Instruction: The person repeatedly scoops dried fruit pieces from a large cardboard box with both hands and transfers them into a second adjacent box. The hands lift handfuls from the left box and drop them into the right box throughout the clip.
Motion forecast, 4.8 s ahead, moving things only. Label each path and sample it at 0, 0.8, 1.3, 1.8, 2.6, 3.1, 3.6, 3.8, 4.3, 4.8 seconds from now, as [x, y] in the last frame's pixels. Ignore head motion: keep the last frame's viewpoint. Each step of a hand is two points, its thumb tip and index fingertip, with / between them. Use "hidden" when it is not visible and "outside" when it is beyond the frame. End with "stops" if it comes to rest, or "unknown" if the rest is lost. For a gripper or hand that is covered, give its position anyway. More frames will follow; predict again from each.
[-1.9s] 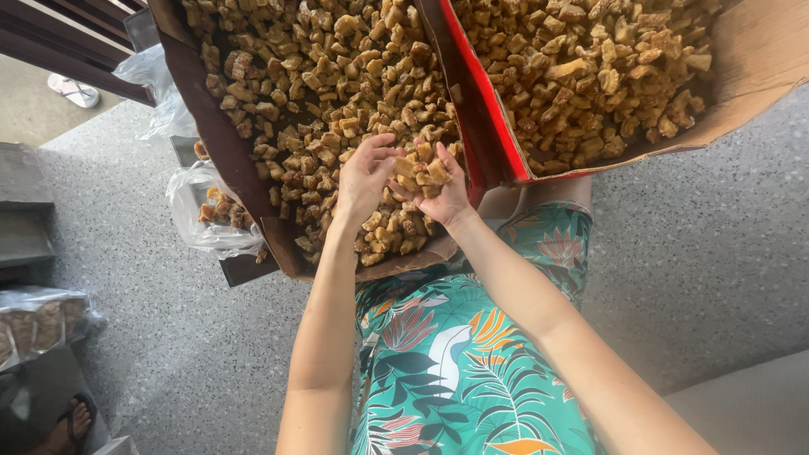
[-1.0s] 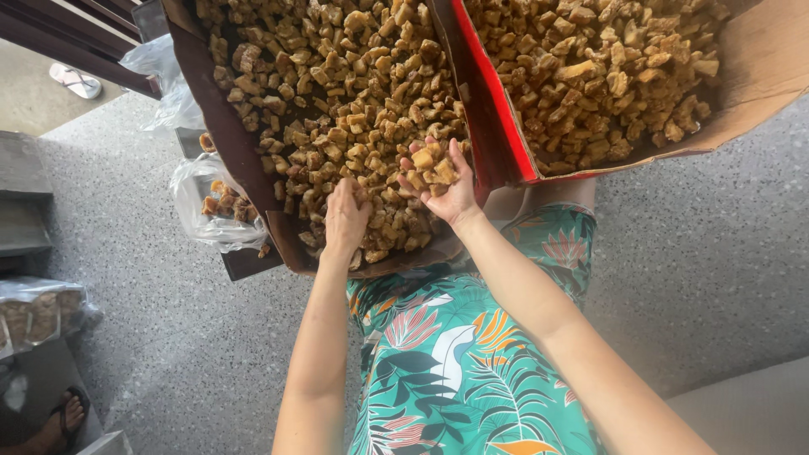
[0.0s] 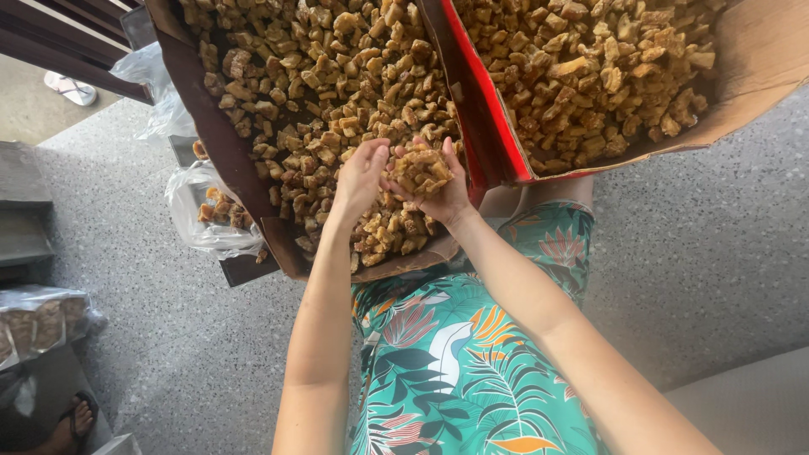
handful of dried fruit pieces: [421, 172] [419, 171] [449, 143] hidden hidden hidden hidden hidden hidden hidden
left hand: [382, 150]/[385, 145] [374, 156]/[370, 133] [412, 241]/[383, 199] [401, 241]/[384, 216] [396, 169]/[383, 146] [406, 165]/[398, 143] [422, 207]/[426, 186] [364, 188]/[364, 165] [382, 192]/[366, 174] [405, 173]/[398, 149]
right hand: [452, 140]/[419, 139] [449, 141]/[417, 139] [480, 110]/[454, 111] unknown

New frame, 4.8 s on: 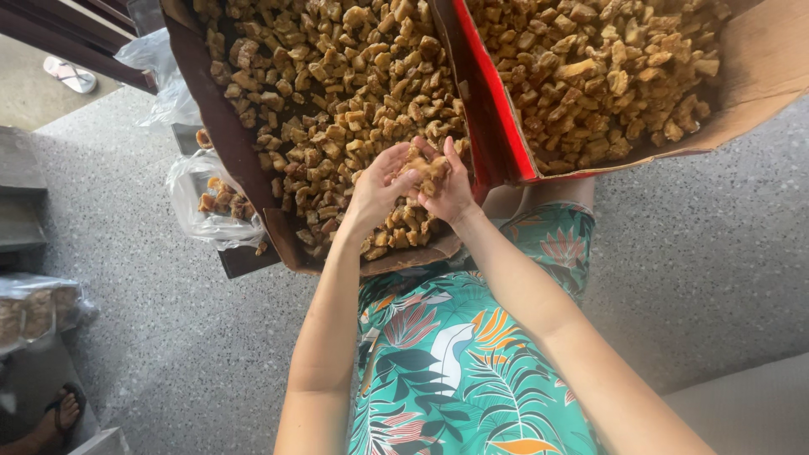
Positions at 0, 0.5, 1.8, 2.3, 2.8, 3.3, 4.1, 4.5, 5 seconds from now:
handful of dried fruit pieces: [429, 172] [441, 160] [426, 172] [425, 167] [432, 167] [476, 112] hidden hidden hidden
handful of dried fruit pieces: hidden hidden hidden hidden hidden hidden hidden [427, 188] [437, 166]
left hand: [411, 170]/[404, 145] [432, 223]/[423, 184] [406, 180]/[412, 146] [407, 186]/[400, 138] [409, 195]/[416, 151] [386, 247]/[350, 203] [388, 217]/[370, 189] [415, 170]/[418, 156] [414, 227]/[395, 189]
right hand: [454, 139]/[418, 141] [470, 132]/[443, 129] [454, 138]/[421, 138] [446, 144]/[420, 143] [448, 142]/[425, 137] [504, 83]/[478, 87] [436, 132]/[428, 130] [441, 147]/[408, 152] [451, 142]/[439, 141]

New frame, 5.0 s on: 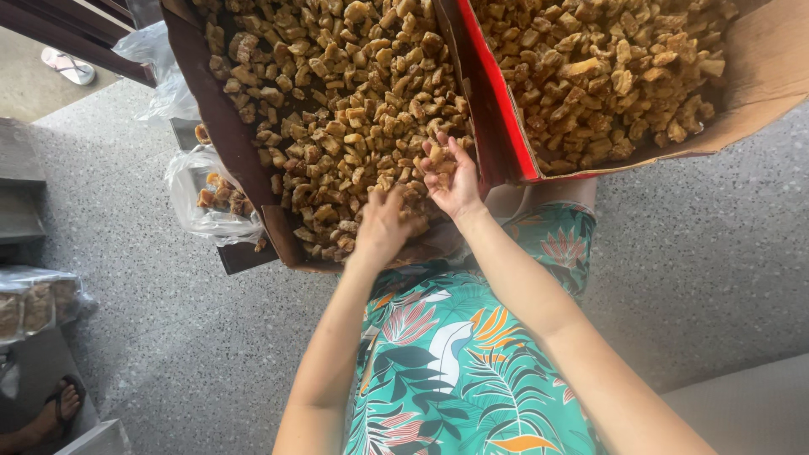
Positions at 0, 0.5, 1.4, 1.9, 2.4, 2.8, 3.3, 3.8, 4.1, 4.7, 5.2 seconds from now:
handful of dried fruit pieces: [440, 163] [432, 170] [420, 181] [423, 183] [422, 183] [424, 183] [424, 182] [425, 186] [421, 185] [427, 185] [420, 183]
left hand: [415, 223]/[397, 185] [401, 200]/[397, 177] [388, 183]/[397, 159] [404, 192]/[406, 172] [400, 180]/[398, 162] [385, 175]/[397, 170] [368, 171]/[382, 173] [371, 170]/[384, 169] [379, 171]/[367, 151] [348, 150]/[326, 137] [373, 170]/[377, 159]
right hand: [455, 139]/[442, 137] [450, 138]/[432, 140] [451, 141]/[411, 144] [443, 144]/[401, 146] [444, 143]/[409, 146] [444, 145]/[413, 148] [443, 145]/[411, 150] [442, 147]/[414, 154] [442, 148]/[411, 151] [444, 153]/[420, 155] [444, 147]/[410, 148]

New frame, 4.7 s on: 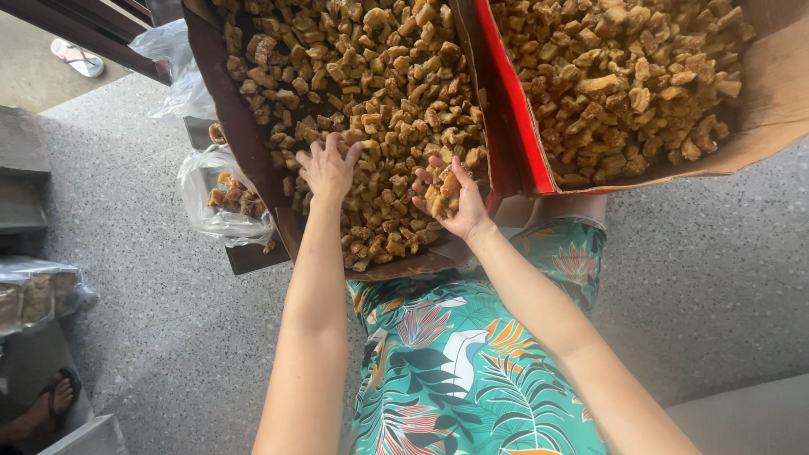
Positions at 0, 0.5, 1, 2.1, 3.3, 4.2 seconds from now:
left hand: [363, 153]/[341, 139] [389, 175]/[392, 163] [404, 168]/[403, 147] [383, 143]/[404, 135] [398, 171]/[404, 177] [382, 177]/[393, 181]

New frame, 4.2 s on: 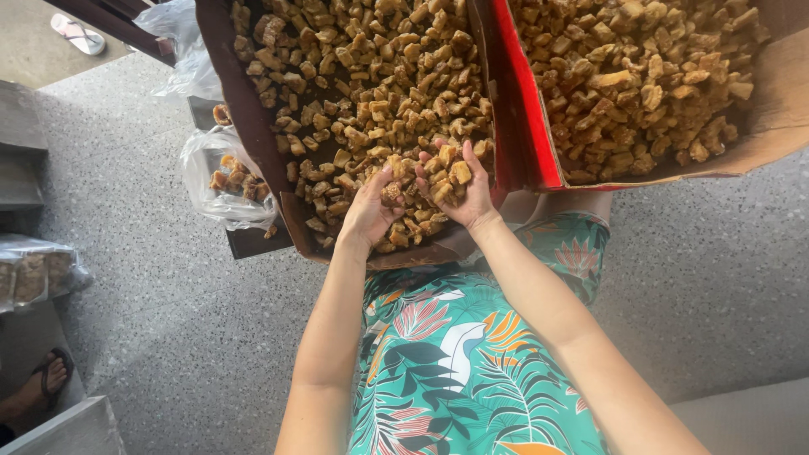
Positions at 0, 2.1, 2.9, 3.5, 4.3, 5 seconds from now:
handful of dried fruit pieces: hidden [415, 171] [424, 183] [447, 197] [451, 198] [425, 179]
left hand: [386, 168]/[396, 173] [402, 175]/[407, 160] [415, 182]/[420, 173] [393, 163]/[384, 138] [421, 189]/[402, 150] [414, 196]/[418, 168]
right hand: [471, 142]/[441, 141] outside [439, 177]/[427, 176] [451, 167]/[435, 172] [453, 170]/[445, 170] [453, 146]/[434, 148]

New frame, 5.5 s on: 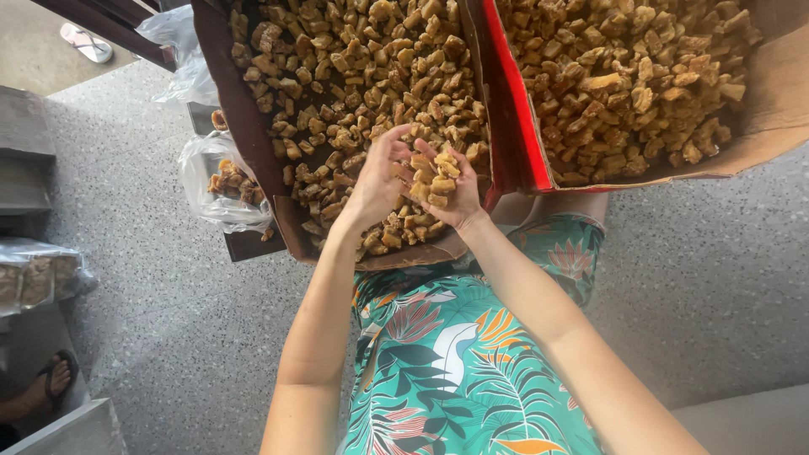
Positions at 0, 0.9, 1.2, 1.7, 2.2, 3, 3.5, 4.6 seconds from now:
handful of dried fruit pieces: [432, 177] [447, 168] [442, 171] [438, 172] [440, 172] [437, 176] [433, 175] hidden
left hand: [388, 187]/[409, 127] [404, 199]/[400, 172] [380, 190]/[386, 176] [383, 172]/[392, 142] [404, 199]/[394, 174] [388, 168]/[384, 141] [387, 175]/[394, 143] [341, 158]/[336, 140]
right hand: [451, 147]/[419, 139] [476, 143]/[451, 136] [468, 141]/[441, 136] [467, 142]/[442, 138] [467, 144]/[441, 141] [462, 142]/[434, 138] [448, 149]/[430, 145] [574, 61]/[607, 29]

